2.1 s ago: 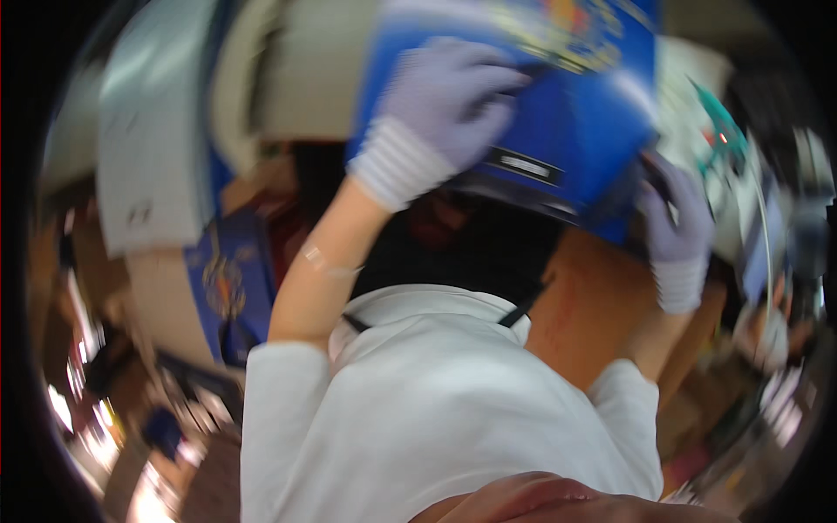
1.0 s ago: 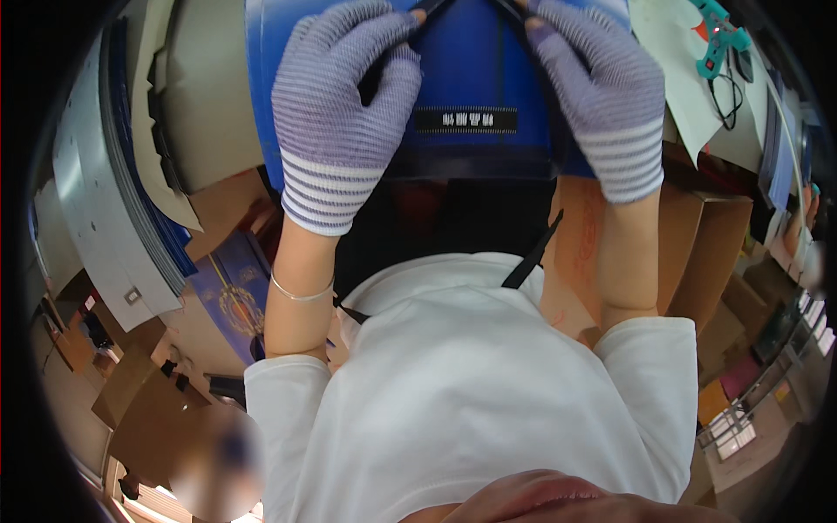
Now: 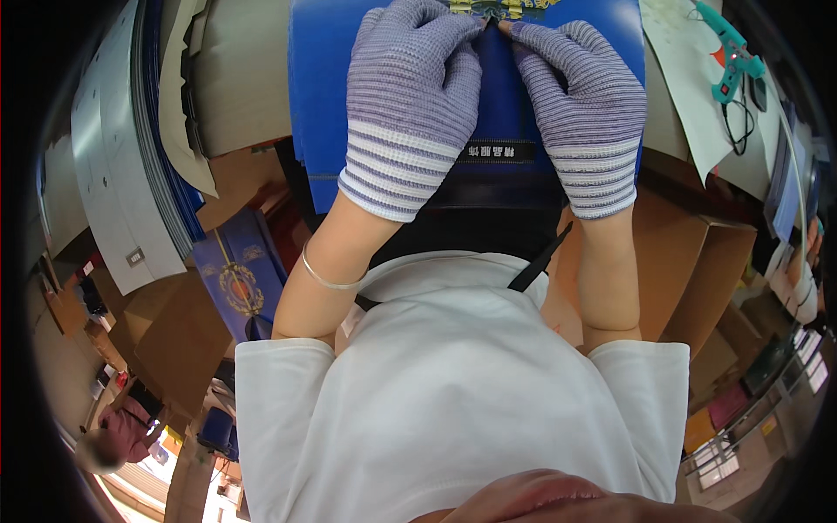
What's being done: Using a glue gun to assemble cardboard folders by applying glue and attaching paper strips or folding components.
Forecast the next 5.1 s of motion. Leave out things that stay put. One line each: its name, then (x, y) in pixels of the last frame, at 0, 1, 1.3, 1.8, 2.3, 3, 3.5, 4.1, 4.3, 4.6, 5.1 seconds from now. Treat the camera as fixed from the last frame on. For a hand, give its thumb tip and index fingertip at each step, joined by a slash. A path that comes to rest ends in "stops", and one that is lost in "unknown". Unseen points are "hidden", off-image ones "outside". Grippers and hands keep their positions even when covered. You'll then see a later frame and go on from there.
blue shirt-style cardboard folder: (490, 46) (490, 46) (490, 46) (489, 14) outside (216, 345) (249, 309) (198, 361) stops
black curved paper collar strip: (497, 192) (501, 197) (501, 196) (496, 189) (550, 194) (257, 287) (230, 224) (221, 222) stops
blue shirt-style cardboard folder: hidden hidden hidden hidden hidden (417, 2) (417, 2) outside outside outside outside
black and beige curved paper collar strip: (171, 72) (171, 72) (171, 72) (171, 72) (171, 72) (171, 72) (171, 72) (171, 72) (171, 72) (159, 31) outside
teal hot glue gun: (732, 55) (732, 55) (732, 55) (732, 55) (732, 55) (732, 55) (732, 55) (732, 55) (732, 55) (732, 55) (721, 29)
left hand: (464, 54)/(471, 32) (465, 57)/(480, 29) (467, 52)/(480, 27) (398, 73)/(396, 48) (303, 65)/(244, 29) (263, 373)/(254, 368) (280, 279)/(272, 258) (271, 249)/(271, 232) (192, 88)/(183, 79) (175, 78)/(178, 79) (424, 52)/(400, 39)
right hand: (519, 54)/(508, 25) (528, 55)/(513, 22) (531, 45)/(521, 17) (655, 76)/(654, 61) (731, 139)/(742, 114) (473, 132)/(429, 87) (528, 148)/(488, 120) outside outside (657, 103)/(647, 84) (714, 45)/(720, 38)

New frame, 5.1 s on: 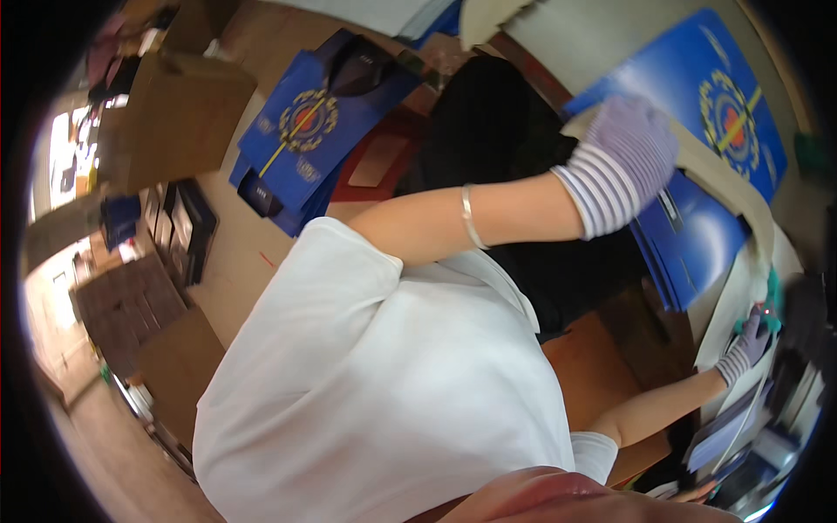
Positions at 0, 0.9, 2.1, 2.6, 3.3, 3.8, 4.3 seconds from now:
blue shirt-style cardboard folder: (700, 150) (700, 150) (700, 150) (700, 150) (700, 150) (700, 150) (681, 180)
black and beige curved paper collar strip: (706, 167) (704, 193) (704, 204) (702, 205) (662, 213) (666, 213) (645, 222)
teal hot glue gun: (769, 303) (682, 263) (713, 308) (709, 311) (767, 308) stops
left hand: (650, 157)/(645, 136) (630, 139)/(643, 132) (624, 143)/(638, 137) (622, 141)/(635, 136) (615, 86)/(633, 82) (608, 171)/(642, 165) (591, 160)/(620, 175)
right hand: (754, 310)/(761, 310) (664, 250)/(681, 270) (700, 290)/(701, 304) (696, 289)/(703, 304) (754, 311)/(749, 324) (679, 293)/(697, 270) (675, 289)/(670, 265)

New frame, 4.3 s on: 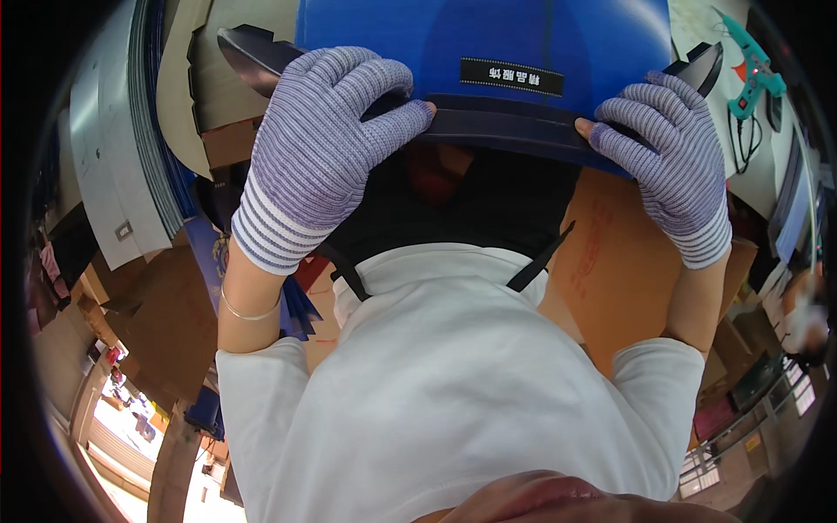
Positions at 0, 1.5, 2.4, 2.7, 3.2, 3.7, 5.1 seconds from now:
blue shirt-style cardboard folder: (497, 26) (489, 39) (511, 46) (521, 32) (521, 6) stops
black and beige curved paper collar strip: (497, 124) (479, 124) (508, 129) (509, 129) (507, 124) (511, 129) (506, 152)
left hand: (383, 124)/(423, 104) (404, 134)/(433, 104) (385, 125)/(422, 89) (320, 78)/(361, 50) (415, 36)/outside (458, 19)/outside outside
right hand: (620, 141)/(588, 122) (568, 148)/(518, 122) (657, 147)/(625, 119) (681, 131)/(660, 109) (619, 68)/(603, 27) (592, 36)/outside (732, 64)/(737, 71)

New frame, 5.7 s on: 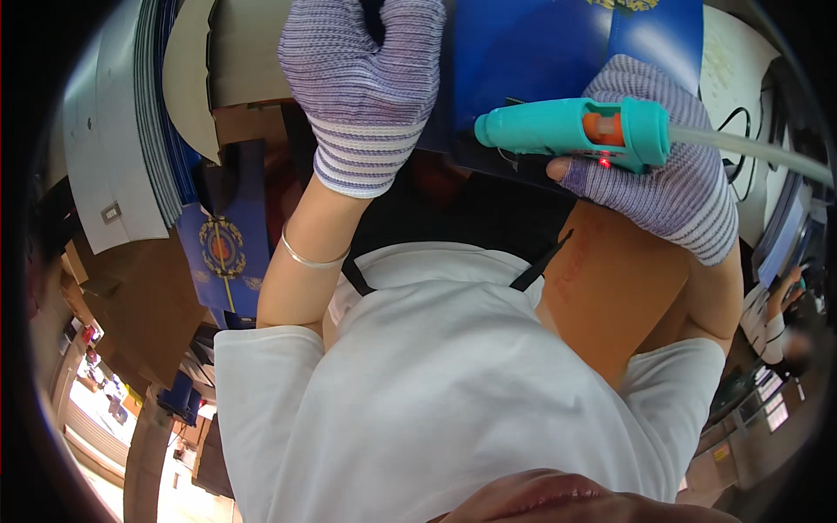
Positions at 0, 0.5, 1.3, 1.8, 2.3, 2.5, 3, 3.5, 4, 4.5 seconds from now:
black and beige curved paper collar strip: (523, 170) (528, 168) (533, 162) (533, 159) (535, 157) (539, 159) (543, 159) (546, 159) (545, 162) (543, 170)
teal hot glue gun: (575, 128) (581, 121) (615, 94) (628, 80) (629, 79) (642, 72) (662, 68) (663, 62) (664, 63) (662, 69)
left hand: outside outside outside outside outside outside outside outside outside (457, 12)/outside
right hand: (558, 169)/(583, 125) (562, 162)/(570, 121) (586, 150)/(587, 103) (582, 128)/(590, 86) (581, 122)/(598, 91) (603, 99)/(617, 74) (608, 86)/(640, 81) (603, 88)/(631, 85) (604, 91)/(634, 73) (611, 98)/(640, 74)

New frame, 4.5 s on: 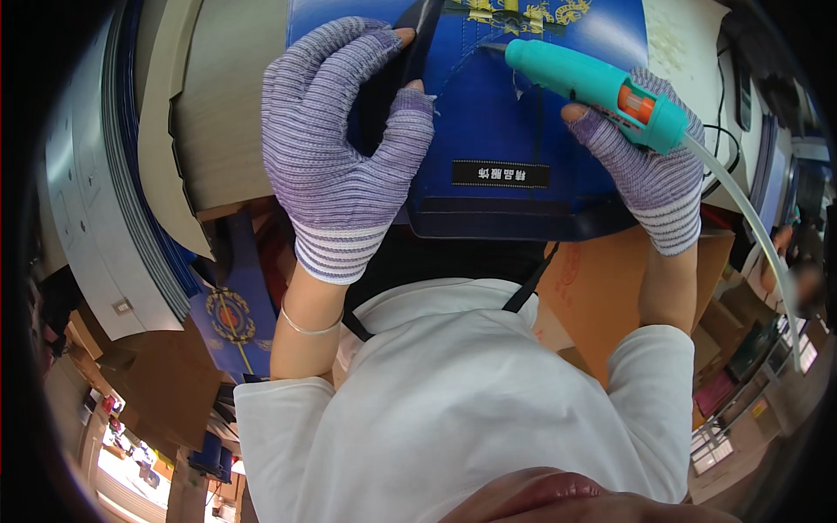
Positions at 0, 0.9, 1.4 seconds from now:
teal hot glue gun: (598, 89) (614, 67) (631, 93)
left hand: (389, 83)/(391, 36) (389, 108)/(365, 65) (408, 97)/(403, 56)
right hand: (558, 123)/(584, 87) (549, 108)/(563, 65) (592, 125)/(609, 93)

